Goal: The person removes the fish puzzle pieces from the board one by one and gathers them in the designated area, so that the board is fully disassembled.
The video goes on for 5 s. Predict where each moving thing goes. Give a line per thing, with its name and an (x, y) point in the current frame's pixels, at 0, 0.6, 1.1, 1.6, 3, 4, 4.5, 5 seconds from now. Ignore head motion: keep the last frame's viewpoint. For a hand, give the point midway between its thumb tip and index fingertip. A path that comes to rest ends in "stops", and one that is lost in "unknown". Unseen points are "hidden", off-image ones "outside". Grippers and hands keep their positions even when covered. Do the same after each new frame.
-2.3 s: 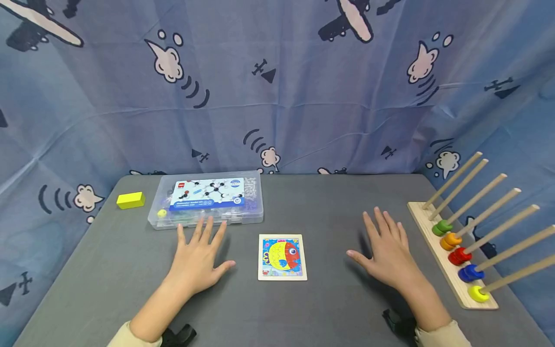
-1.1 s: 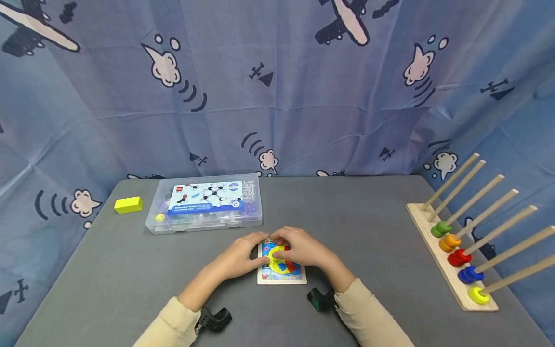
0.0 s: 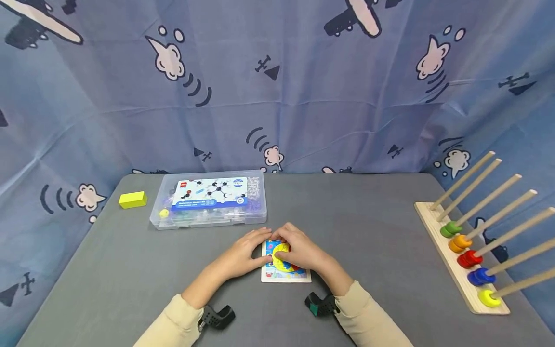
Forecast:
blue corner puzzle piece with yellow tab: (273, 247) (273, 246) (272, 246) (273, 244) (328, 236) (343, 238) stops
right hand: (282, 247) (283, 247) (282, 244) (282, 244) (336, 234) (351, 236) (352, 234) (352, 229)

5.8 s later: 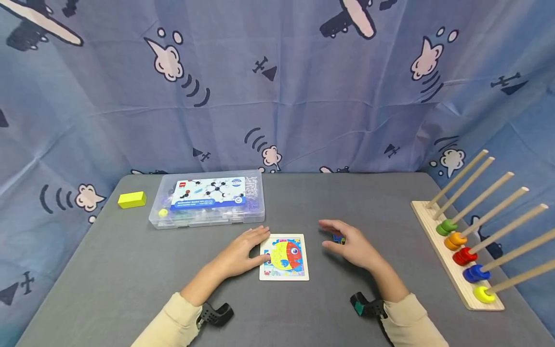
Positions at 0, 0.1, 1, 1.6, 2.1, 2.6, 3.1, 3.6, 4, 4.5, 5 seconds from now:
yellow and red edge puzzle piece: (284, 244) (284, 244) (284, 244) (284, 244) (284, 244) (284, 243) (284, 244) (284, 243) (286, 241) (301, 236) (337, 230)
right hand: (329, 232) (324, 234) (284, 242) (285, 248) (285, 248) (287, 243) (290, 242) (290, 242) (293, 240) (310, 235) (344, 230)

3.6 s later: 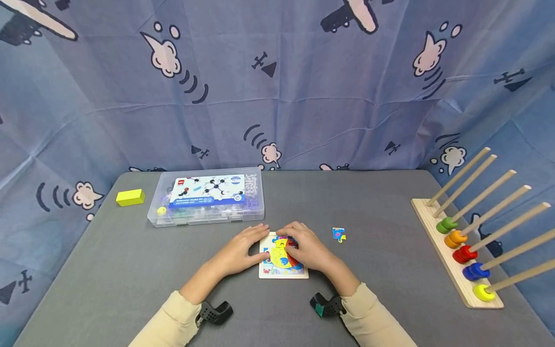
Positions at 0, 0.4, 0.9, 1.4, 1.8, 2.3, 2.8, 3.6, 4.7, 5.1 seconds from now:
yellow and red edge puzzle piece: (284, 241) (286, 240) (301, 234) (337, 229) (357, 231) (361, 234) stops
right hand: (290, 240) (293, 238) (310, 233) (344, 228) (363, 229) (368, 233) (369, 233) (370, 228) (344, 230) (322, 235)

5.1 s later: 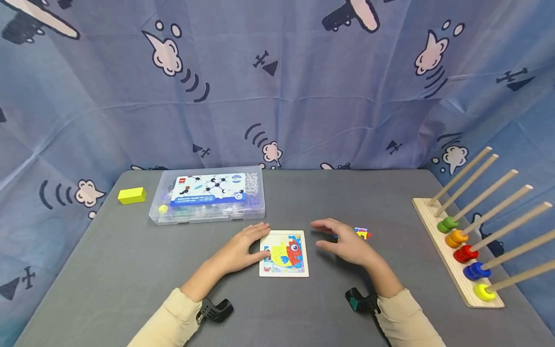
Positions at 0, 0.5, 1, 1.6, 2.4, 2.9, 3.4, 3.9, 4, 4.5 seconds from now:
blue and red corner puzzle piece: (295, 241) (295, 241) (295, 241) (295, 242) (295, 240) (295, 241) (297, 239) (301, 236) (306, 235) (347, 232)
right hand: (322, 234) (301, 236) (299, 245) (299, 247) (301, 240) (302, 239) (304, 238) (310, 235) (315, 233) (355, 230)

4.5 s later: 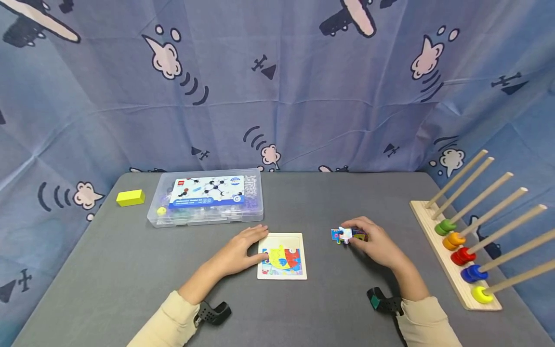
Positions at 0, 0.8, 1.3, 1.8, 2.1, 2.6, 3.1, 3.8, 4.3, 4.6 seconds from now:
blue and red corner puzzle piece: (345, 234) (378, 238) stops
right hand: (353, 232) (386, 235) (388, 236) (390, 235) (391, 233) (388, 229) (358, 232) (308, 241) (286, 246) (278, 251)

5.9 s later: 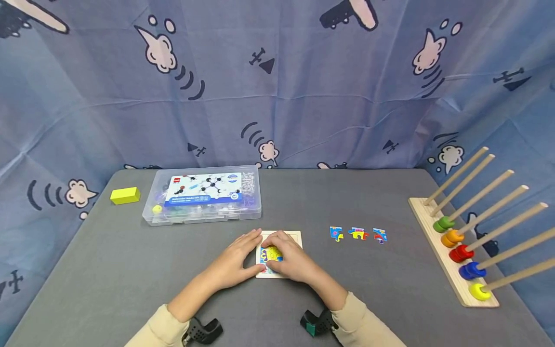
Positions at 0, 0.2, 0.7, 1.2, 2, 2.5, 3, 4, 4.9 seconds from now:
yellow fish-tail puzzle piece: (269, 254) (269, 254) (269, 252) (270, 253) (271, 251) (293, 244) (329, 247) (341, 250) (340, 251)
right hand: (274, 254) (274, 254) (274, 253) (274, 251) (278, 251) (299, 244) (334, 247) (349, 250) (350, 246)

